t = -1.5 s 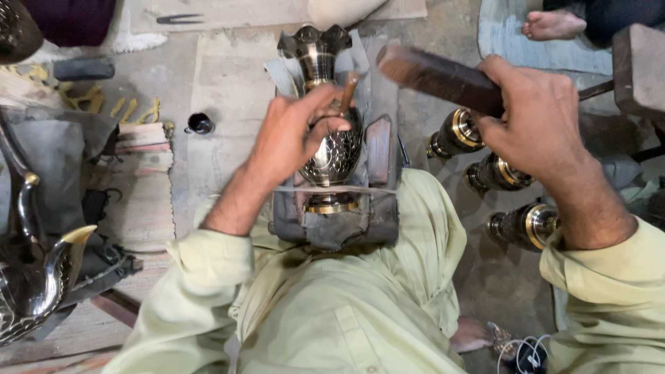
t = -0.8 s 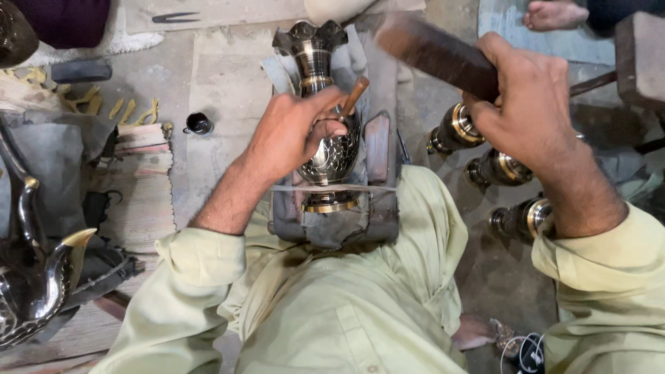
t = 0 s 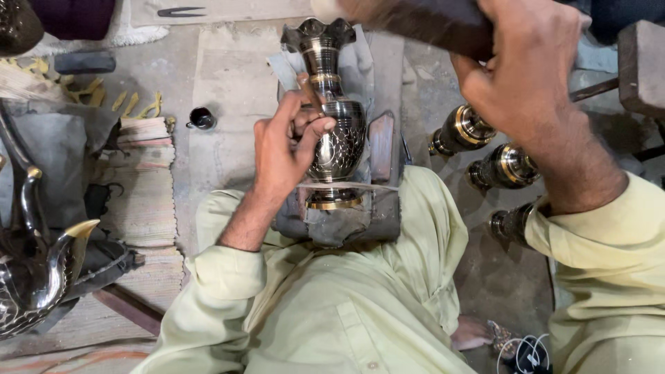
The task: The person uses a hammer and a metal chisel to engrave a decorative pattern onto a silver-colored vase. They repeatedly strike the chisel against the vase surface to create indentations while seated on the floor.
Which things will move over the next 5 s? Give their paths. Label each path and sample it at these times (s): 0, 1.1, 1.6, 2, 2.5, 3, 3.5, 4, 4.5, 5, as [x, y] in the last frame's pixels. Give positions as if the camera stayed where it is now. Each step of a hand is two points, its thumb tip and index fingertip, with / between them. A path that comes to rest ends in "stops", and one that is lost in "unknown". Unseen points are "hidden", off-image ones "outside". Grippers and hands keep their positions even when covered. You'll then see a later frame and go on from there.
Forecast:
wooden-handled chisel: [311, 96] [333, 113] [358, 112] [376, 114] [383, 120] [275, 120] [266, 133] [298, 109] [297, 110] [238, 166]
dark wooden mallet bar: [468, 26] [457, 57] [484, 76] [484, 101] [480, 119] [466, 159] [392, 132] [390, 136] [385, 144] [428, 186]
engraved silver vase with fluted rim: [331, 121] [331, 121] [331, 121] [331, 121] [331, 121] [331, 121] [322, 131] [326, 127] [333, 128] [338, 127]
left hand: [328, 120]/[314, 103] [344, 130]/[329, 122] [354, 134]/[351, 109] [363, 138]/[368, 111] [360, 136]/[375, 116] [285, 145]/[287, 134] [318, 168]/[283, 127] [341, 167]/[298, 108] [345, 158]/[297, 128] [245, 178]/[246, 168]
right hand: [467, 54]/[468, 23] [464, 72]/[457, 44] [475, 91]/[477, 66] [480, 119]/[490, 94] [490, 130]/[495, 105] [448, 169]/[456, 156] [358, 150]/[375, 126] [364, 145]/[373, 131] [364, 148]/[370, 137] [420, 184]/[415, 174]

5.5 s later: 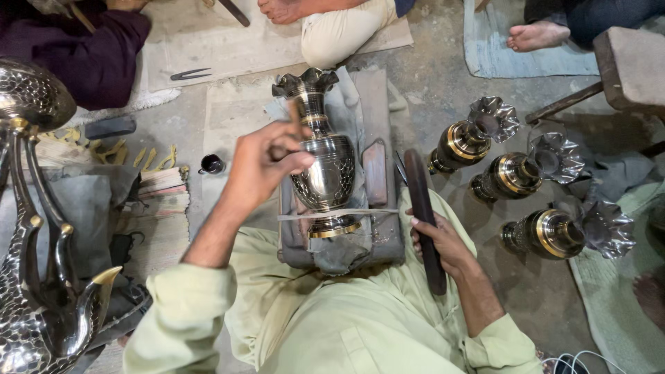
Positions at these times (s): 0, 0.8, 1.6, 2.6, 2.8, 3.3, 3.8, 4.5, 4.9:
wooden-handled chisel: [297, 123] [352, 132] [349, 133] [306, 164] [325, 150] [339, 143] [292, 156] [317, 151] [331, 151]
dark wooden mallet bar: [425, 220] [445, 140] [452, 129] [415, 116] [439, 116] [445, 121] [415, 107] [437, 114] [439, 120]
left hand: [309, 158]/[307, 137] [338, 154]/[342, 136] [339, 153]/[338, 135] [322, 167]/[308, 159] [325, 164]/[328, 141] [332, 162]/[332, 138] [314, 165]/[298, 160] [327, 165]/[314, 153] [326, 169]/[326, 146]
right hand: [412, 221]/[408, 215] [443, 153]/[448, 116] [451, 144]/[462, 117] [409, 135]/[387, 101] [434, 135]/[420, 97] [453, 136]/[447, 102] [412, 115]/[397, 86] [433, 129]/[412, 101] [453, 139]/[440, 107]

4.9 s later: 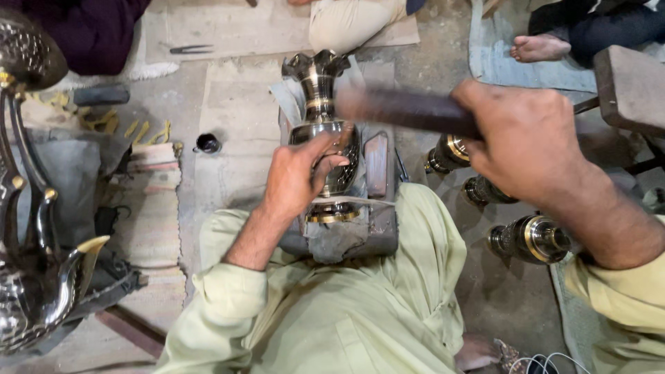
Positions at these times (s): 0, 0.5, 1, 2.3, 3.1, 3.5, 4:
wooden-handled chisel: [343, 140] [364, 151] [371, 164] [322, 145] [303, 172] [307, 170] [307, 157]
dark wooden mallet bar: [457, 116] [459, 153] [486, 168] [430, 93] [396, 97] [396, 100] [388, 97]
left hand: [336, 158]/[339, 135] [339, 165]/[359, 149] [357, 174]/[369, 156] [325, 156]/[320, 139] [317, 169]/[303, 169] [322, 171]/[307, 170] [321, 156]/[308, 148]
right hand: [469, 137]/[460, 103] [467, 171]/[468, 144] [460, 185]/[476, 165] [436, 108]/[411, 75] [345, 121]/[336, 105] [354, 123]/[339, 105] [390, 104]/[361, 77]

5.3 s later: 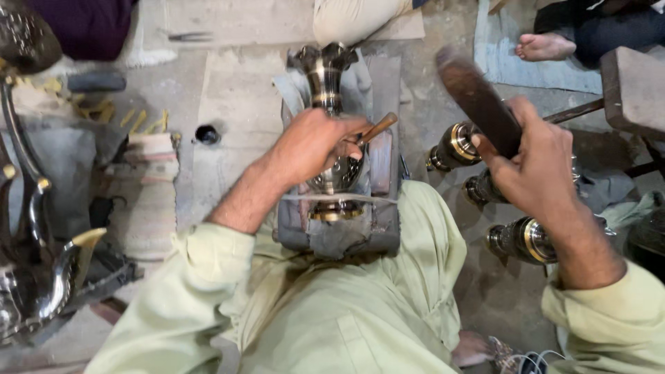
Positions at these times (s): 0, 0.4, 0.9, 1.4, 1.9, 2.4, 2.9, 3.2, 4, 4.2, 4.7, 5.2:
wooden-handled chisel: [374, 131] [377, 131] [374, 130] [339, 115] [313, 139] [310, 145] [326, 114] [359, 131] [320, 133] [317, 134] [306, 145] [263, 120]
dark wooden mallet bar: [497, 123] [471, 170] [499, 145] [451, 75] [408, 72] [390, 68] [434, 142] [473, 135] [446, 96] [435, 85] [410, 73] [429, 142]
left hand: [360, 146]/[373, 121] [362, 151]/[372, 127] [354, 149]/[360, 130] [339, 137]/[332, 121] [328, 144]/[316, 139] [328, 151]/[311, 156] [335, 138]/[332, 120] [334, 148]/[352, 128] [323, 147]/[325, 123] [325, 147]/[316, 134] [322, 153]/[308, 148] [294, 139]/[283, 119]
right hand: [480, 147]/[491, 122] [474, 187]/[475, 153] [471, 150]/[497, 139] [461, 102]/[455, 66] [401, 80]/[368, 60] [395, 76]/[373, 55] [423, 172]/[433, 152] [450, 149]/[467, 131] [442, 106]/[431, 76] [427, 95]/[410, 67] [382, 75]/[362, 56] [421, 178]/[419, 156]

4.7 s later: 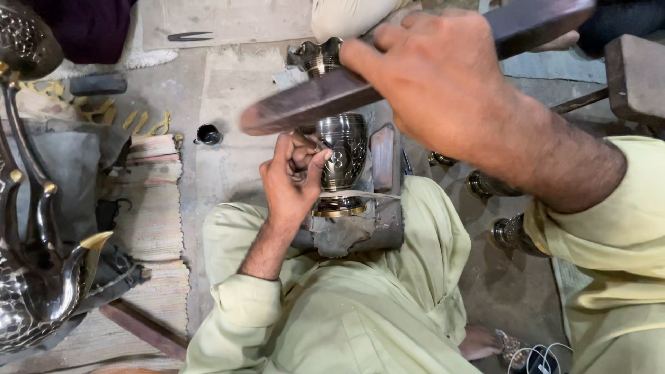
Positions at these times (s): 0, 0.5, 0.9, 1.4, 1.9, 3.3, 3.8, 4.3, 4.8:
wooden-handled chisel: [308, 142] [264, 117] [384, 130] [390, 134] [323, 114] [383, 127] [391, 151] [361, 117] [402, 203]
dark wooden mallet bar: [416, 69] [433, 139] [433, 186] [465, 156] [442, 138] [468, 126] [504, 158] [447, 189] [424, 225]
left hand: [325, 149]/[310, 145] [296, 136]/[284, 115] [371, 153]/[378, 127] [364, 150]/[383, 126] [342, 134]/[324, 127] [351, 149]/[372, 127] [370, 161]/[388, 142] [362, 147]/[371, 120] [393, 218]/[397, 197]
right hand: [386, 71]/[366, 52] [425, 175]/[423, 153] [417, 211]/[421, 191] [470, 175]/[479, 145] [435, 161]/[449, 134] [466, 142]/[479, 122] [465, 168]/[483, 160] [438, 209]/[449, 190] [408, 221]/[411, 226]

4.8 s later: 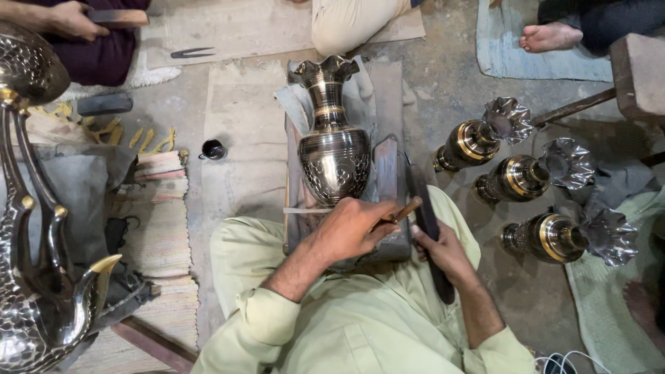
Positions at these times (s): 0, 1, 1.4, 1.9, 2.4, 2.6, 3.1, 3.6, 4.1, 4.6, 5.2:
wooden-handled chisel: [402, 213] [397, 215] [402, 220] [400, 221] [398, 212] [398, 209] [304, 167] [355, 119] [375, 136] [383, 149] [363, 124]
dark wooden mallet bar: [429, 231] [470, 294] [470, 299] [471, 303] [468, 272] [466, 261] [460, 233] [452, 215] [453, 147] [450, 167] [453, 147]
left hand: [394, 229]/[397, 208] [393, 234]/[396, 211] [393, 236]/[397, 214] [391, 237]/[395, 215] [392, 231]/[393, 210] [391, 230]/[394, 207] [325, 189]/[316, 165] [354, 149]/[351, 120] [358, 157]/[367, 135] [358, 166]/[378, 144] [352, 152]/[356, 118]
right hand: [413, 228]/[417, 232] [443, 270]/[430, 277] [450, 270]/[436, 272] [439, 285]/[437, 288] [452, 268]/[466, 255] [443, 270]/[460, 250] [452, 239]/[452, 237] [448, 232]/[443, 221] [453, 167]/[461, 137] [450, 189]/[458, 165] [434, 168]/[450, 148]

